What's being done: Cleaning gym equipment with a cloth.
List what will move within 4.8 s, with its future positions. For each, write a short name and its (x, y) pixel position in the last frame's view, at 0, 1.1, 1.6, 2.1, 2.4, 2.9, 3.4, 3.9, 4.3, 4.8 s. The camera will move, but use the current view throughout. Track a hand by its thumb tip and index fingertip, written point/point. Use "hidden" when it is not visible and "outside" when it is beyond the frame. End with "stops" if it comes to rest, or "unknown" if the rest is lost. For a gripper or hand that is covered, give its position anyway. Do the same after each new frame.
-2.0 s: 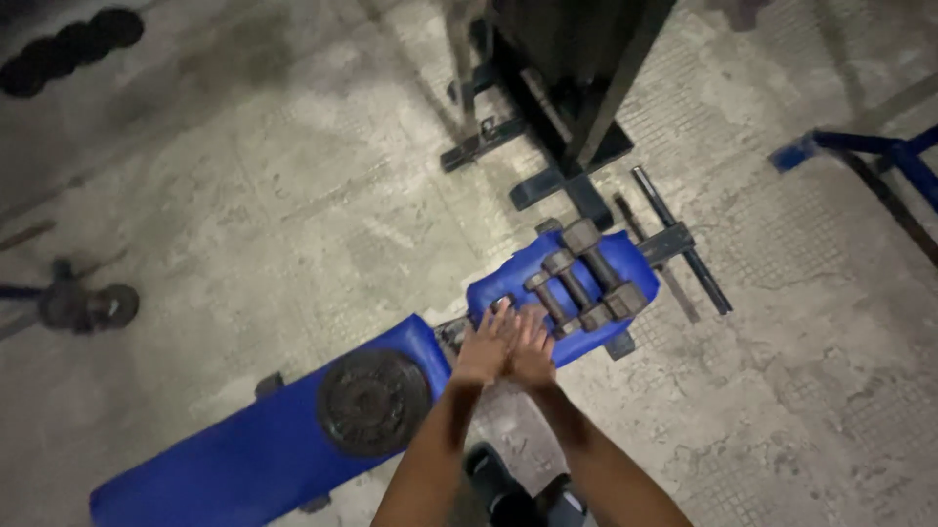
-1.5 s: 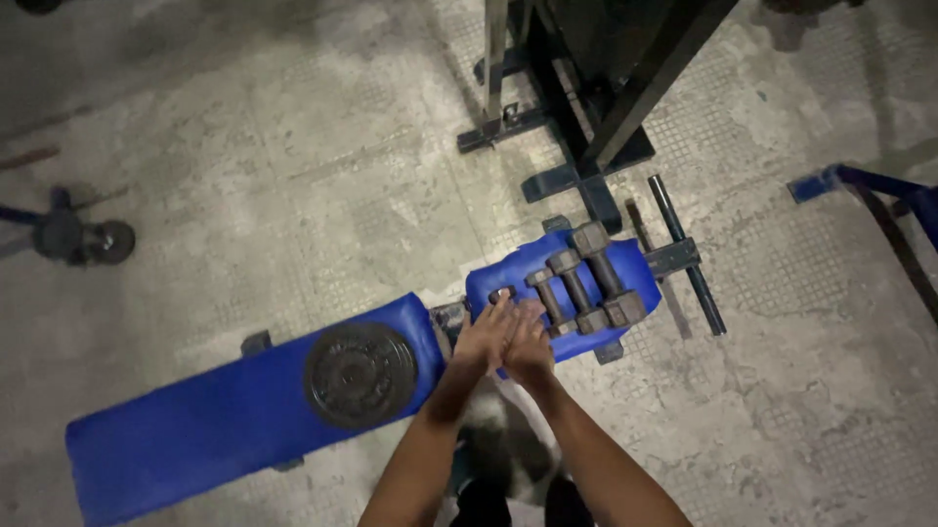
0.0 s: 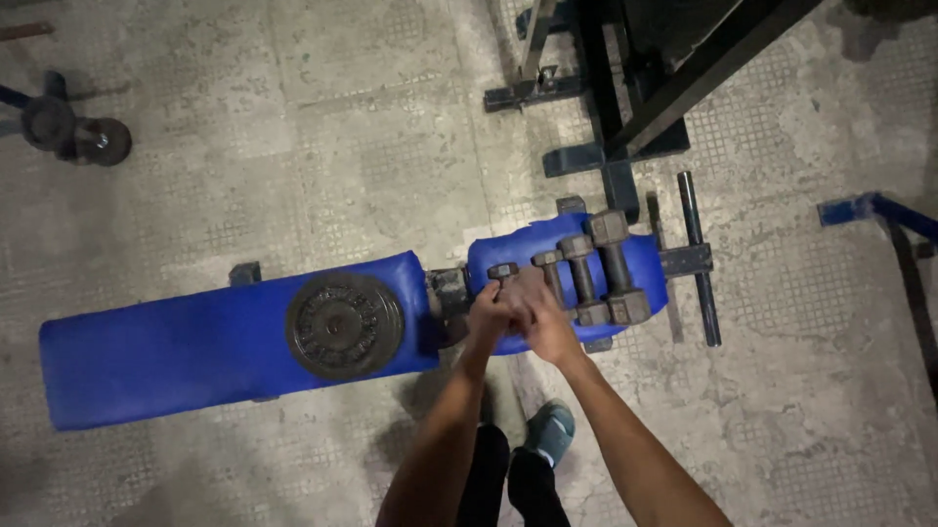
mauve cloth with red marks: (522, 294) (531, 296) (533, 295) (582, 375) (628, 452) (672, 487) (638, 443) (625, 437) (622, 447) (621, 419)
small black hex dumbbell: (507, 291) (508, 296) (517, 298) (559, 369) (606, 435) (651, 462) (623, 426) (611, 418) (604, 429) (604, 429)
small gray hex dumbbell: (554, 284) (552, 288) (553, 288) (588, 372) (624, 444) (651, 477) (624, 439) (618, 439) stops
left hand: (510, 295)/(498, 283) (543, 295)/(511, 286) (541, 298)/(525, 289) (581, 384)/(572, 384) (634, 463)/(629, 446) (674, 489)/(678, 477) (639, 441)/(641, 425) (624, 436)/(628, 423) (627, 441)/(629, 426) (625, 410)/(623, 396)
right hand: (524, 315)/(522, 290) (555, 293)/(559, 279) (556, 299)/(560, 284) (604, 379)/(609, 369) (650, 474)/(649, 459) (668, 494)/(671, 492) (630, 450)/(634, 450) (622, 442)/(623, 447) (642, 454)/(650, 455) (646, 399)/(654, 391)

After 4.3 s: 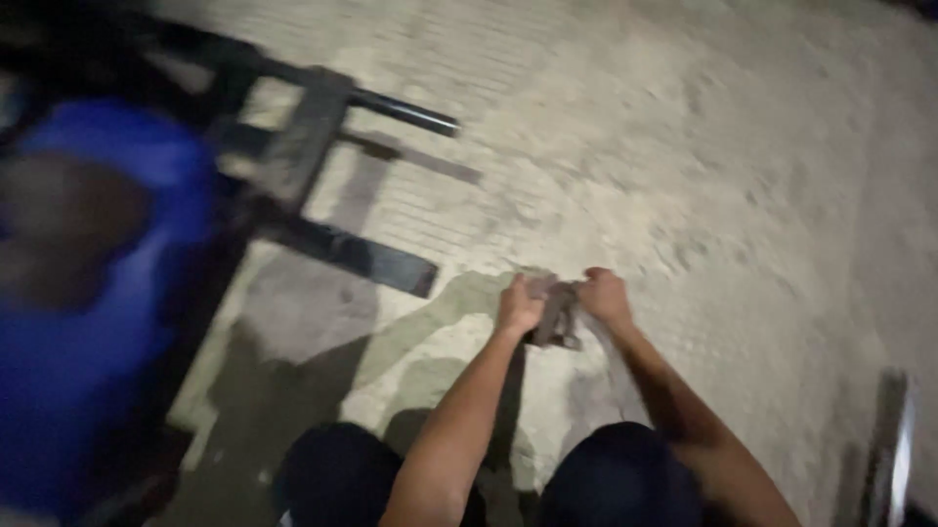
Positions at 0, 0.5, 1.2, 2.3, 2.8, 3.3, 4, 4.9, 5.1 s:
mauve cloth with red marks: (551, 305) (408, 287) (122, 305) (157, 275) (232, 278) (456, 290) (650, 392) (645, 364) (662, 354)
medium dumbbell: (61, 227) (61, 227) (61, 227) (78, 272) (163, 240) (433, 237) (655, 360) (647, 339) (650, 338)
large dumbbell: (59, 212) (59, 212) (59, 212) (108, 198) (228, 176) (490, 218) (694, 370) (695, 351) (696, 345)
left hand: (545, 293)/(530, 279) (389, 271)/(373, 261) outside/(7, 307) (62, 248)/outside (178, 235)/(51, 229) (454, 241)/(372, 183) (671, 371)/(634, 312) (659, 338)/(648, 313) (694, 348)/(682, 326)
right hand: (578, 282)/(587, 273) (379, 225)/(386, 206) (40, 229)/(44, 196) (93, 219)/(120, 173) (198, 187)/(238, 172) (468, 210)/(493, 209) (681, 357)/(690, 369) (685, 343)/(697, 344) (694, 341)/(685, 342)

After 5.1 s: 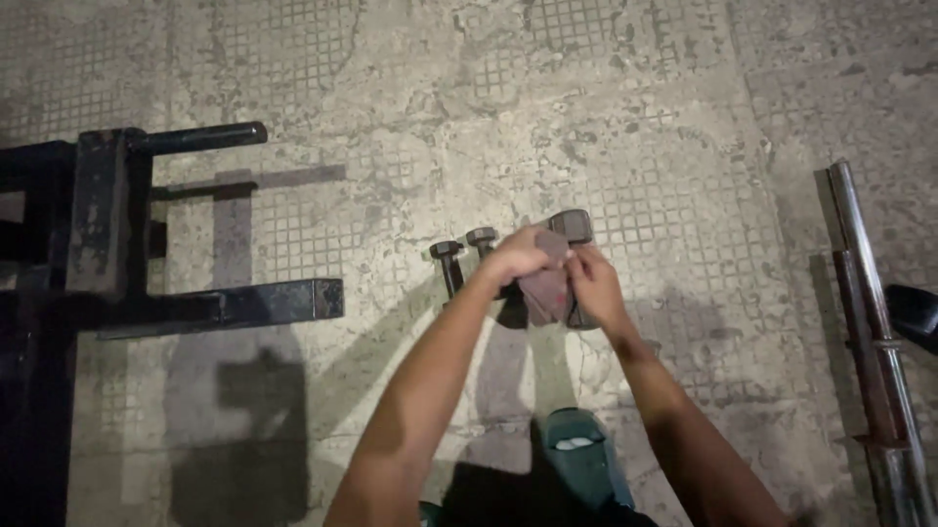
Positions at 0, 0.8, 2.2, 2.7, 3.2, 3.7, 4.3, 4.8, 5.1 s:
mauve cloth with red marks: (545, 281) (539, 250) (509, 272) (523, 268) (547, 282) (526, 261) (503, 224) (519, 287) (508, 227)
left hand: (566, 264)/(556, 244) (521, 224)/(522, 207) (481, 254)/(491, 233) (511, 259)/(519, 248) (534, 285)/(514, 261) (526, 308)/(493, 261) (532, 310)/(497, 269) (520, 308)/(504, 277) (531, 303)/(506, 279)
right hand: (569, 255)/(567, 258) (571, 253)/(560, 252) (527, 264)/(521, 230) (533, 259)/(534, 229) (562, 283)/(569, 244) (526, 277)/(523, 232) (512, 218)/(505, 201) (524, 292)/(513, 285) (521, 234)/(510, 211)

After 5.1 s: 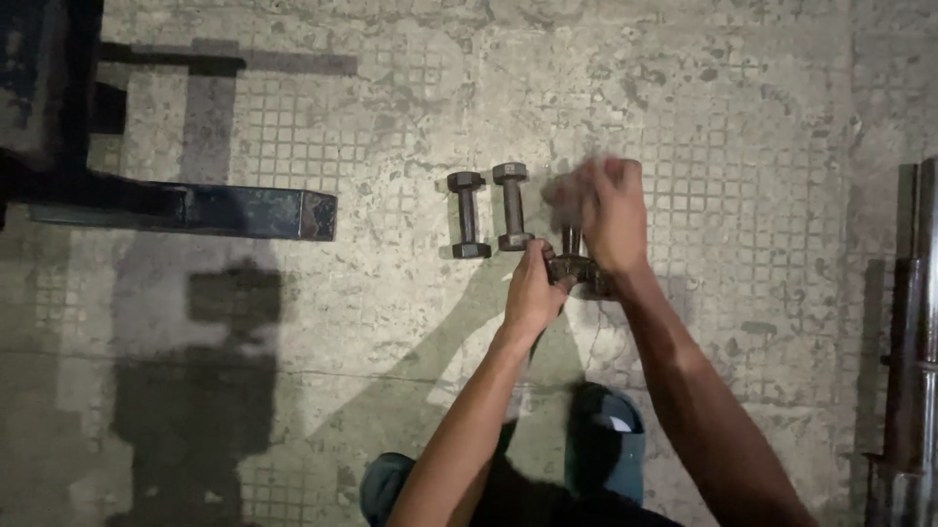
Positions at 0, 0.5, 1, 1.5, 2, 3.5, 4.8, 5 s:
mauve cloth with red marks: (573, 190) (571, 238) (544, 183) (543, 257) (541, 240) (530, 223) (539, 243) (533, 188)
medium dumbbell: (570, 234) (569, 225) (545, 224) (542, 217) (537, 219) (530, 219) (537, 225) (538, 232)
left hand: (573, 279)/(549, 247) (559, 291)/(569, 278) (551, 284)/(541, 250) (528, 283)/(522, 240) (548, 281)/(514, 230) (557, 268)/(513, 252) (547, 287)/(526, 252) (557, 285)/(528, 255)
right hand: (585, 201)/(580, 172) (581, 235)/(585, 218) (557, 201)/(555, 177) (559, 267)/(559, 243) (545, 259)/(551, 229) (548, 229)/(552, 206) (557, 245)/(566, 220) (556, 192)/(564, 165)

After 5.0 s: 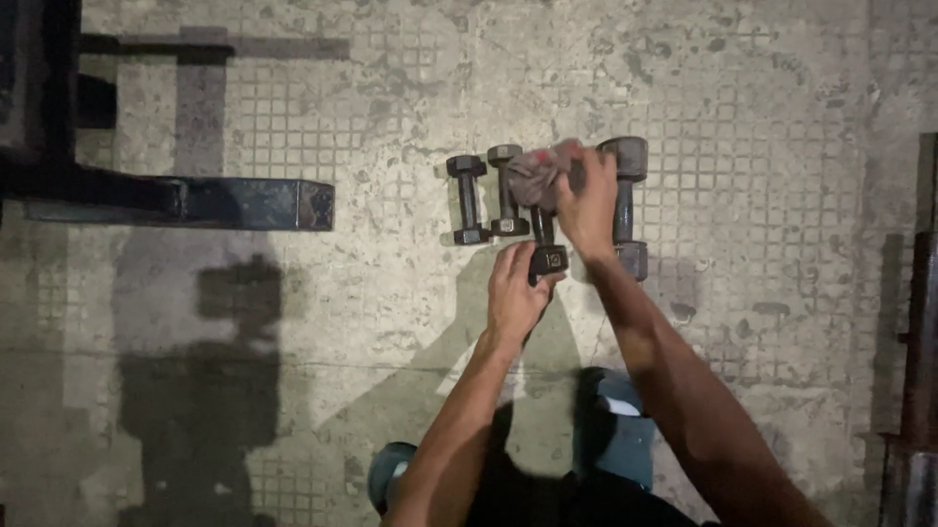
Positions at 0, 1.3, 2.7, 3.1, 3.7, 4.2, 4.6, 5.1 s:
mauve cloth with red marks: (539, 173) (503, 208) (478, 177) (479, 175) (493, 192) (504, 193) (492, 210) (477, 192)
small gray hex dumbbell: (507, 190) (507, 190) (507, 190) (507, 190) (507, 190) (493, 227) (504, 232) (508, 234)
left hand: (560, 276)/(531, 243) (497, 246)/(481, 218) (501, 253)/(496, 228) (496, 257)/(499, 231) (516, 265)/(506, 244) (513, 278)/(526, 267) (502, 276)/(508, 254) (508, 277)/(509, 252)
right hand: (563, 178)/(573, 150) (518, 241)/(521, 204) (492, 176)/(496, 141) (499, 177)/(486, 148) (513, 195)/(501, 162) (524, 199)/(516, 160) (519, 220)/(502, 193) (499, 198)/(490, 169)

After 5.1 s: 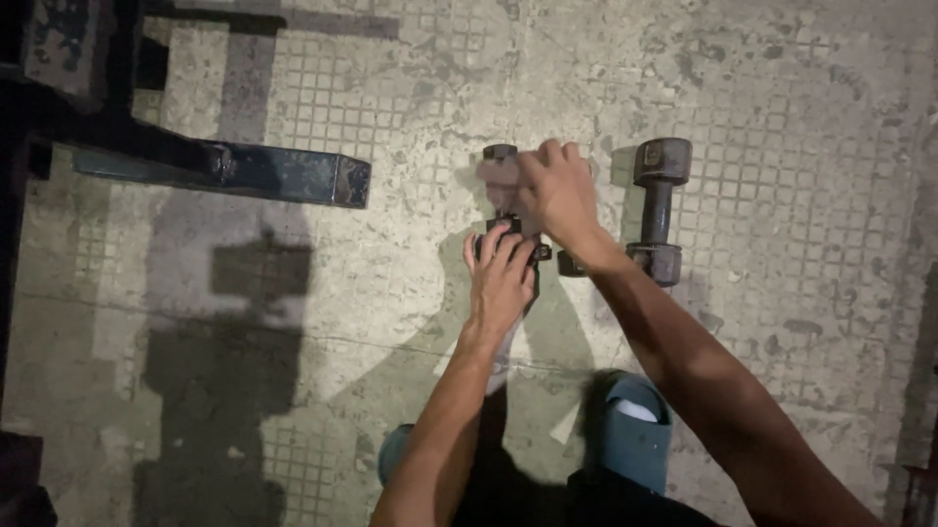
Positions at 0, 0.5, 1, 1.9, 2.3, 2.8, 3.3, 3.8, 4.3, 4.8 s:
mauve cloth with red marks: (504, 180) (571, 234) (695, 237) (716, 228) (714, 269) (710, 235) (720, 218) (731, 148) (739, 184) (712, 212)
left hand: (528, 269)/(531, 244) (560, 269)/(562, 251) (685, 262)/(671, 204) (690, 223)/(695, 206) (691, 285)/(689, 264) (691, 252)/(697, 228) (709, 228)/(717, 204) (709, 158)/(715, 125) (719, 205)/(720, 179) (693, 226)/(697, 201)
right hand: (527, 188)/(520, 158) (613, 254)/(597, 224) (704, 282)/(729, 238) (714, 236)/(732, 203) (721, 294)/(736, 251) (732, 251)/(741, 220) (734, 232)/(749, 204) (739, 154)/(755, 115) (753, 209)/(767, 171) (735, 238)/(731, 203)

